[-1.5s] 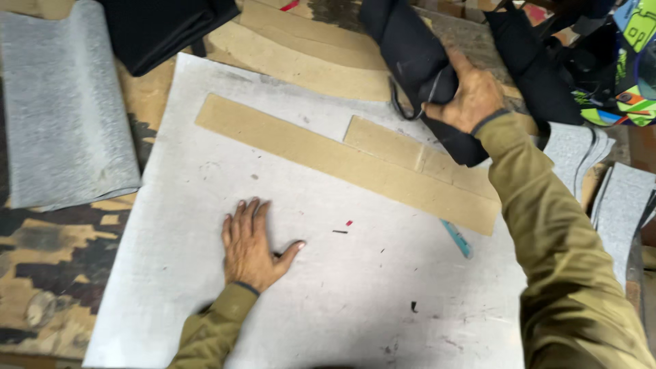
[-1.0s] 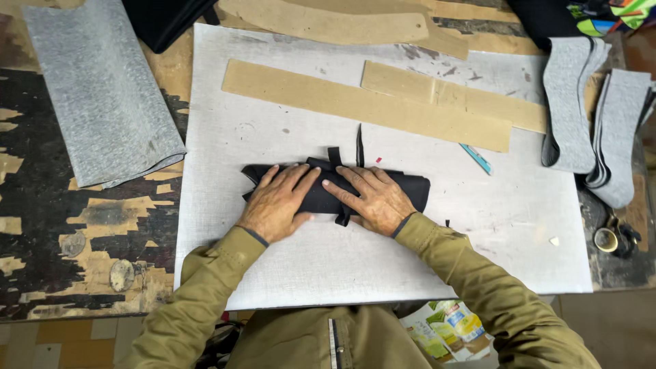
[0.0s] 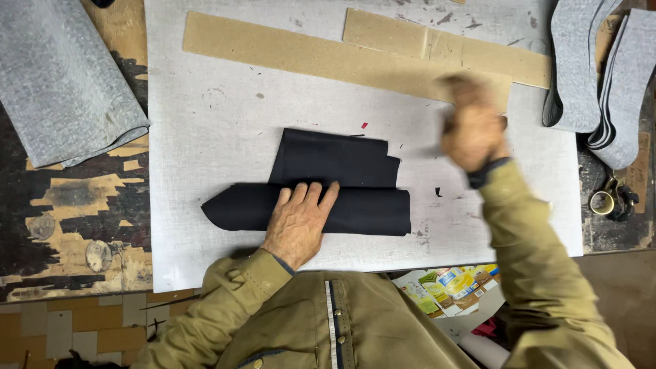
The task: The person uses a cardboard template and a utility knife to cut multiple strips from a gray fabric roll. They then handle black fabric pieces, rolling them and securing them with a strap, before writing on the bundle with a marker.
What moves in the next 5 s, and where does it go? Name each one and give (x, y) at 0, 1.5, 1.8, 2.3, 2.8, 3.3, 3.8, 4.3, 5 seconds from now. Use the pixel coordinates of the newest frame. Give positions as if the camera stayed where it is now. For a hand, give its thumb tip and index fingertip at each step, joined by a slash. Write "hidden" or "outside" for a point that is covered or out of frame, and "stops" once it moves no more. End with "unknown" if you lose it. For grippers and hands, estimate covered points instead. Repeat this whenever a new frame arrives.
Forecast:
black fabric roll: (318, 195) (329, 154) (330, 154) (334, 159) (330, 200) (325, 159) (336, 163) (348, 170) (339, 152)
stack of gray fabric strips: (576, 62) (576, 62) (580, 54) (587, 39) (383, 124) (325, 211) (335, 219) (356, 208) (273, 178)
left hand: (326, 232)/(334, 184) (347, 234)/(372, 198) (345, 239)/(372, 210) (341, 264)/(356, 244) (337, 272)/(352, 247) (335, 270)/(349, 247) (343, 268)/(341, 251) (358, 243)/(345, 217) (327, 222)/(327, 181)
right hand: (435, 124)/(434, 93) (393, 75)/(435, 25) (603, 97)/(572, 127) (614, 25)/(590, 40) (482, 110)/(466, 75) (396, 215)/(390, 200) (365, 281)/(370, 241) (363, 258)/(359, 230) (351, 226)/(353, 179)

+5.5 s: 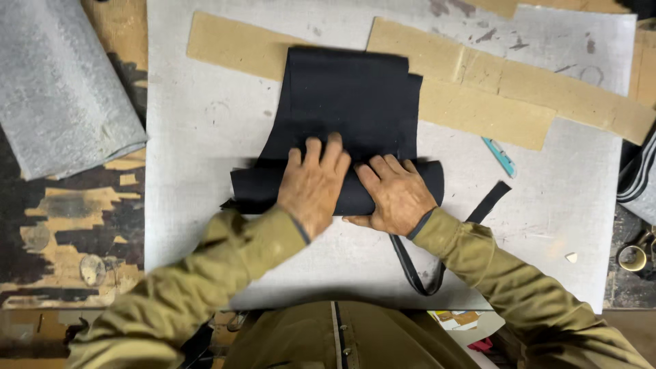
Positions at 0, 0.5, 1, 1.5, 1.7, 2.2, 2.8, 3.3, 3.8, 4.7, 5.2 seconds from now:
black fabric roll: (346, 164) (335, 69) (363, 107) (616, 319) (603, 334) (522, 260) (253, 233) (252, 239) (265, 209) (282, 207) (270, 207)
black fabric tie strip: (428, 285) (428, 285) (428, 285) (453, 274) (452, 275) (317, 150) (301, 177) (308, 191) (294, 229) (299, 219) (270, 212)
left hand: (335, 219)/(338, 163) (354, 160)/(340, 150) (381, 139)/(369, 109) (388, 268)/(402, 258) (384, 243)/(401, 236) (237, 213)/(241, 204) (212, 282)/(213, 272) (231, 285)/(240, 269) (303, 234)/(288, 222) (284, 203)/(286, 192) (280, 223)/(275, 210)
right hand: (348, 222)/(359, 164) (347, 130)/(354, 45) (371, 179)/(405, 110) (568, 367)/(562, 327) outside/(578, 335) (490, 296)/(524, 256) (252, 255)/(260, 184) (343, 172)/(350, 168) (297, 248)/(278, 219) (313, 225)/(310, 216) (272, 198)/(259, 189)

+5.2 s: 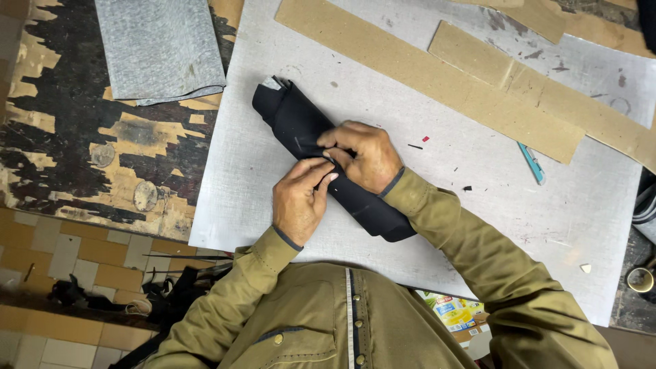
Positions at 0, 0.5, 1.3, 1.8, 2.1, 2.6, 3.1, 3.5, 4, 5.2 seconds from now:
black fabric roll: (328, 159) (377, 176) (381, 184) (382, 185) (383, 185) (380, 182) (381, 184) (379, 184) (368, 182) (362, 31)
black fabric tie strip: (330, 161) (375, 192) (378, 197) (390, 186) (390, 186) (385, 183) (385, 192) (390, 195) (375, 187) outside
left hand: (335, 174)/(333, 162) (366, 187)/(371, 179) (373, 187)/(373, 183) (389, 182)/(372, 158) (389, 180)/(369, 149) (395, 194)/(400, 162) (400, 198)/(386, 179) (401, 205)/(397, 196) (400, 222)/(371, 175) (363, 173)/(340, 141)
right hand: (332, 150)/(324, 139) (373, 209)/(379, 188) (400, 204)/(400, 217) (405, 204)/(410, 187) (402, 204)/(401, 198) (407, 184)/(414, 174) (408, 198)/(408, 190) (410, 199)/(400, 194) (399, 232)/(416, 190) (638, 5)/outside

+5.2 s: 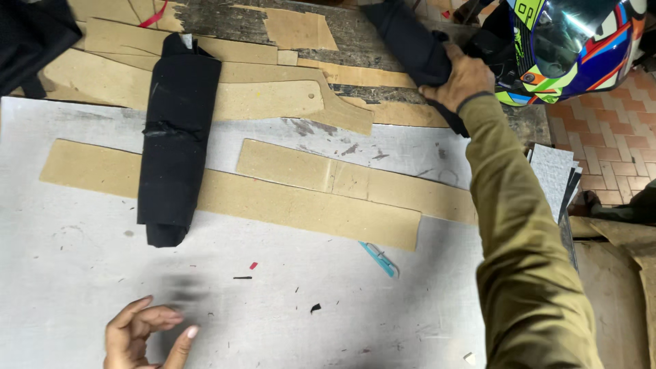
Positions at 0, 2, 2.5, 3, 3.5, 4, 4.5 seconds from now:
black fabric roll: (415, 51) (292, 324) (282, 301) (283, 292) (281, 294) (281, 294) (283, 306)
stack of gray fabric strips: (554, 179) (554, 179) (554, 179) (528, 197) (526, 197) (529, 195) (571, 218)
left hand: (188, 318)/(143, 295) outside/(295, 352) outside outside outside outside outside

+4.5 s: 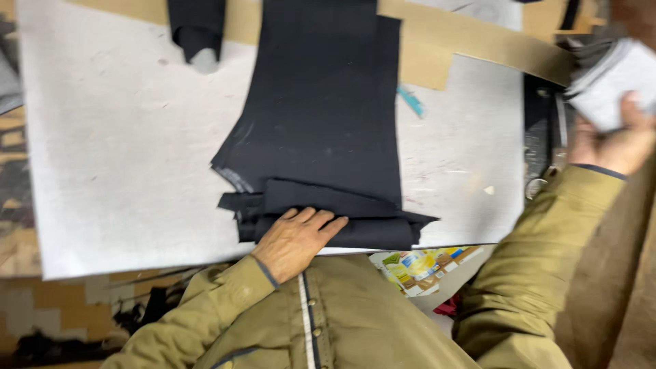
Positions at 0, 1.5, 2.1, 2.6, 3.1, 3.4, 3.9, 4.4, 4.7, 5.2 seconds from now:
black fabric roll: (320, 138) (331, 129) (331, 126) (339, 129) (343, 122) (338, 126) (341, 120) (342, 83) (365, 78) (486, 164)
stack of gray fabric strips: (613, 82) (324, 192) (326, 172) (270, 144) hidden hidden hidden hidden hidden hidden
left hand: (314, 239)/(340, 218) (310, 250)/(303, 220) (320, 217)/(299, 188) (310, 189)/(321, 162) (309, 170)/(317, 127) (304, 187)/(310, 128) (308, 127)/(305, 104) (333, 108)/(334, 98) (391, 141)/(391, 115) (539, 9)/outside
right hand: (619, 92)/(627, 70) (359, 254)/(367, 211) (341, 226)/(345, 188) (348, 208)/(354, 155) (356, 181)/(361, 122) (353, 185)/(352, 131) (365, 161)/(361, 110) (360, 115)/(371, 54) (388, 175)/(440, 87) (473, 193)/(455, 174)

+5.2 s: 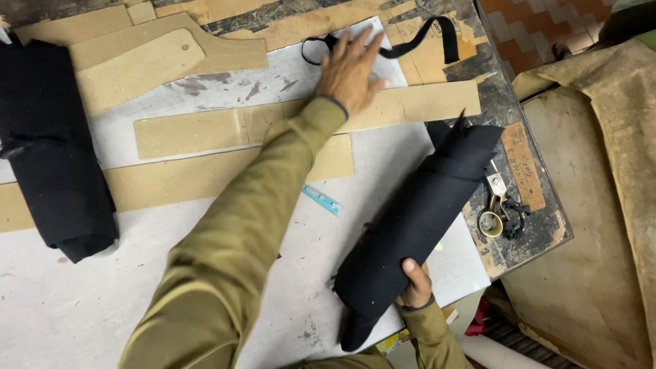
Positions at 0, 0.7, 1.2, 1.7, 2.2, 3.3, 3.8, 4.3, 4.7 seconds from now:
black fabric roll: (415, 225) (396, 222) (147, 353) outside (131, 360) (189, 334) (169, 345) (175, 341) (176, 342)
black fabric tie strip: (395, 50) (249, 220) (214, 272) (187, 301) outside (145, 340) outside outside outside
left hand: (392, 85)/(384, 35) (203, 290)/(210, 272) outside outside outside (179, 357)/(173, 348) (166, 368)/(169, 361) (167, 363)/(169, 364) (168, 359)/(170, 364)
right hand: (411, 263)/(393, 240) (405, 263)/(387, 237) outside/(177, 303) (250, 254)/(235, 234) outside (153, 311)/(135, 309) (173, 359)/outside outside/(158, 357) outside

